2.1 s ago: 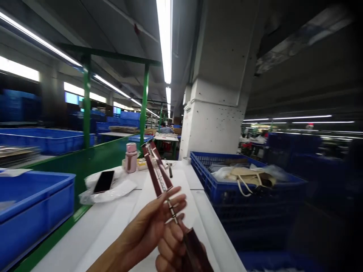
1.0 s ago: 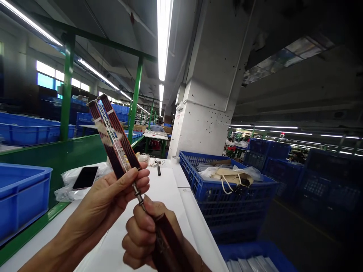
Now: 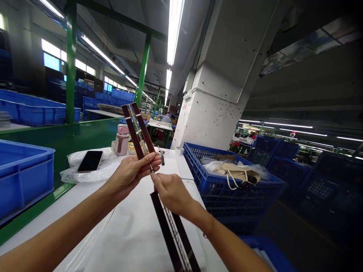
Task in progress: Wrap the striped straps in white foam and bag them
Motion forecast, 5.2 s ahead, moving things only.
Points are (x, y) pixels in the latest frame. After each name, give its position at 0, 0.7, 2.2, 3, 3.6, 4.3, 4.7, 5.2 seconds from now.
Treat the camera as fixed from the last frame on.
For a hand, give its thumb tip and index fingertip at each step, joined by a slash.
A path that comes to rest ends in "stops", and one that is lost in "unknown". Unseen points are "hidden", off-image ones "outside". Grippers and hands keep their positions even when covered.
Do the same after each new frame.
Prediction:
dark red striped strap with metal lattice: (140, 134) (138, 118) (133, 107) (149, 91) (156, 60) (158, 78) (162, 83) (155, 85)
dark red striped strap with metal lattice: (174, 230) (147, 225) (156, 214) (139, 222) (138, 200) (133, 222) (126, 223) (132, 224)
left hand: (154, 155)/(157, 155) (146, 144)/(152, 141) (153, 143)/(153, 143) (158, 134)/(157, 135) (158, 137)/(157, 138) (160, 139)/(159, 142) (158, 142)/(157, 145) (158, 143)/(156, 146)
right hand: (153, 175)/(155, 190) (146, 165)/(131, 181) (140, 173)/(140, 180) (139, 170)/(137, 178) (134, 171)/(141, 174) (130, 177)/(144, 179) (128, 181)/(142, 181) (129, 180)/(141, 181)

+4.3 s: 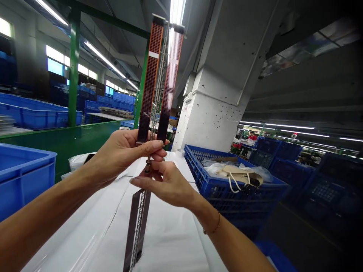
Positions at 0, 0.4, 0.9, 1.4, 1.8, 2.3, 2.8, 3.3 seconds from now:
dark red striped strap with metal lattice: (161, 83) (165, 88) (158, 90) (164, 100) (161, 102) (162, 106) (159, 102) (162, 106)
dark red striped strap with metal lattice: (137, 228) (130, 229) (135, 231) (129, 233) (130, 235) (128, 236) (135, 237) (136, 239)
left hand: (163, 143)/(161, 146) (161, 146)/(160, 149) (161, 147)/(159, 150) (162, 150)/(162, 152) (161, 150)/(159, 154) (162, 151)/(160, 154) (162, 152)/(160, 156) (163, 154)/(161, 157)
right hand: (133, 182)/(147, 183) (131, 186)/(145, 186) (132, 185)/(144, 186) (128, 189)/(150, 189) (130, 187)/(150, 187) (129, 191)/(146, 190) (132, 194)/(144, 194) (133, 193)/(152, 192)

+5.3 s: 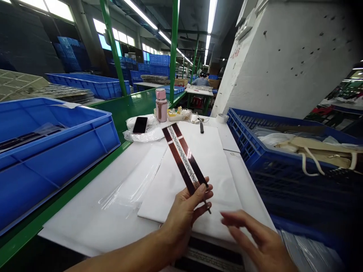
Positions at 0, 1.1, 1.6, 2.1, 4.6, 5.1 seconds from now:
dark red striped strap with metal lattice: (185, 159) (198, 158) (194, 172) stops
white foam sheet: (192, 174) (192, 174) (192, 174) (191, 175) (215, 232) (196, 167)
left hand: (204, 187)/(208, 182) (190, 212)/(199, 212) (182, 200)/(192, 207) (183, 200)/(189, 205) (131, 202)/(138, 196) (182, 127)/(180, 129)

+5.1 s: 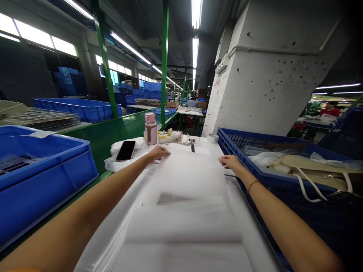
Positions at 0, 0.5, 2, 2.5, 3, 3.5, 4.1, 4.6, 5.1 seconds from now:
dark red striped strap with metal lattice: (188, 200) (188, 200) (190, 192) (190, 189) (184, 180) (189, 207) (187, 205) (192, 195) (192, 205)
white foam sheet: (188, 200) (185, 200) (187, 218) (189, 215) (184, 206) (190, 229) (188, 232) (186, 233) (186, 242)
left hand: (171, 152)/(169, 155) (173, 152)/(171, 152) (189, 208)/(188, 190) (180, 195)/(182, 186) (169, 170)/(169, 166) (176, 213)/(182, 199) (175, 217)/(178, 199) (177, 190)/(179, 189) (173, 198)/(177, 198)
right hand: (218, 157)/(219, 160) (204, 186)/(201, 183) (203, 218)/(200, 213) (207, 197)/(207, 195) (205, 185)/(204, 180) (214, 217)/(213, 215) (212, 228)/(210, 217) (208, 201)/(205, 195) (213, 206)/(223, 223)

